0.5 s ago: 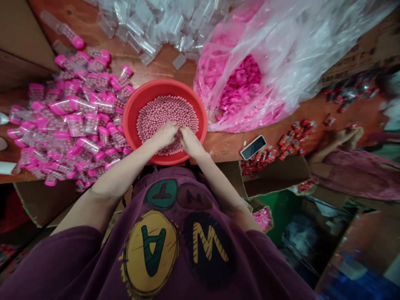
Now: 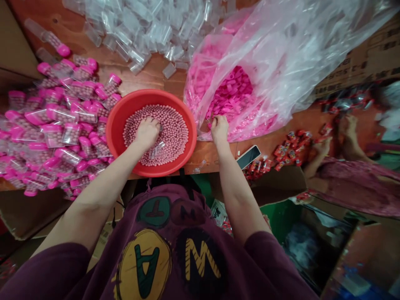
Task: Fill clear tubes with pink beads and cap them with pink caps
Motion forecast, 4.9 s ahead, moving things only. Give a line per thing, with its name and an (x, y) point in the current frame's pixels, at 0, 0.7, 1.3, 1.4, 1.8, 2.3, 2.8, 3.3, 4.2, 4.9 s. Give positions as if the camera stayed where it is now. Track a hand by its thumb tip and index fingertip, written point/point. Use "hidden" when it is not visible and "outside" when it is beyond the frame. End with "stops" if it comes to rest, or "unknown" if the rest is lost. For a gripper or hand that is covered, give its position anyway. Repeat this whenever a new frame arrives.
clear plastic tube: (157, 127) (173, 137) (166, 137) (163, 140) (155, 145) (153, 147) (152, 151) (151, 159) (163, 158) hidden
pink flip cap: hidden hidden (171, 131) (166, 133) (156, 139) (154, 139) (155, 146) (155, 154) (162, 148) hidden
left hand: (156, 129)/(158, 131) (174, 138)/(174, 131) (169, 144)/(166, 135) (166, 144)/(165, 136) (154, 145)/(158, 137) (155, 144)/(157, 141) (155, 145)/(157, 142) (157, 155)/(158, 152) (160, 148)/(162, 151) unknown
right hand: (214, 119)/(211, 117) (210, 116)/(213, 115) (174, 137)/(173, 128) (168, 138)/(167, 131) (161, 141)/(158, 140) (155, 143)/(157, 137) (154, 150)/(155, 146) (157, 153)/(154, 149) (154, 168)/(157, 142) (165, 148)/(164, 141)

